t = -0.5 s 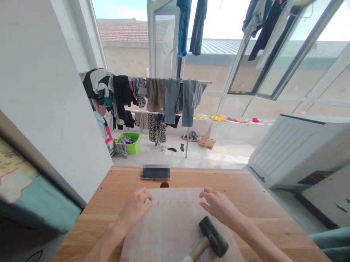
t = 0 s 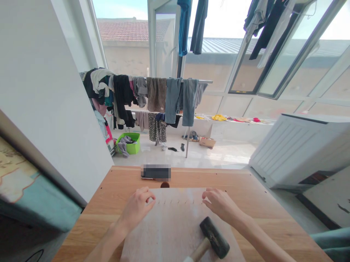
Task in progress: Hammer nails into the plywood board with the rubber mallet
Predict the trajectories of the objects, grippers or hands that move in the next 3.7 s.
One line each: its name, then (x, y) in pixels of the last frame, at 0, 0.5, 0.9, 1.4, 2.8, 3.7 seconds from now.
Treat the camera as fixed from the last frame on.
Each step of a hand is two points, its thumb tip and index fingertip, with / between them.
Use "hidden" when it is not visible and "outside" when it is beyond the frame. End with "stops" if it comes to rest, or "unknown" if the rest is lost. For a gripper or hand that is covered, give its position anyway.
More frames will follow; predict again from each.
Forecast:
left hand: (153, 199)/(154, 203) (157, 200)/(159, 203) (159, 201)/(160, 204) (159, 203)/(161, 205) (166, 202)/(168, 205) (172, 199)/(173, 204)
right hand: (206, 199)/(203, 201) (200, 198)/(199, 202) (196, 196)/(195, 202) (192, 197)/(192, 203) (187, 200)/(189, 210) (179, 195)/(179, 203)

